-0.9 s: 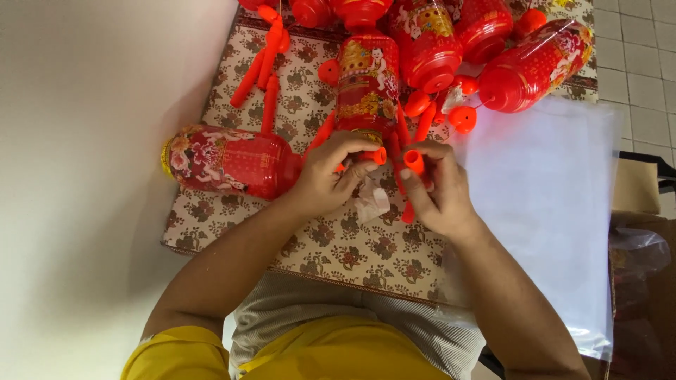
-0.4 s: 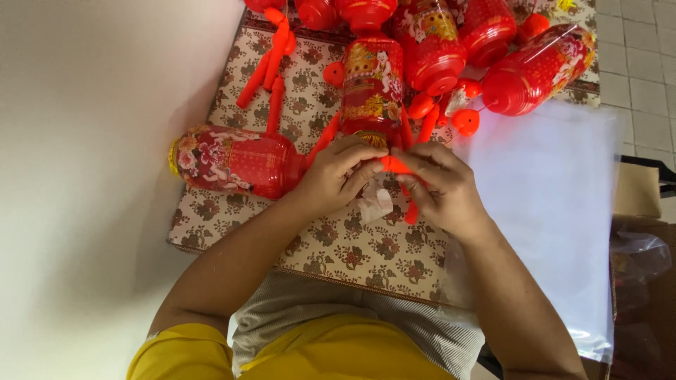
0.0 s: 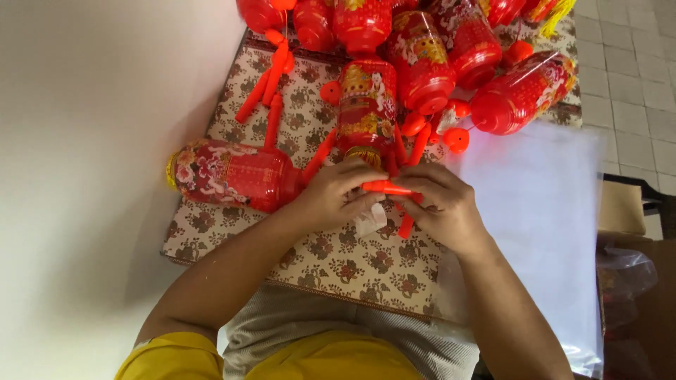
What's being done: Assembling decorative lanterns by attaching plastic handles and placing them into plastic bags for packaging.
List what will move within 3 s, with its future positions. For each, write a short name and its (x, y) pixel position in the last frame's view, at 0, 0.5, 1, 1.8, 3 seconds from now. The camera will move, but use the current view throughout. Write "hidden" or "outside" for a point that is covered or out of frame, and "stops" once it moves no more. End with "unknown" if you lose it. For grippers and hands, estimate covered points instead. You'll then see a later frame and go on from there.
orange plastic handle tube: (404, 191) (415, 200) (411, 194) (416, 193) (418, 190)

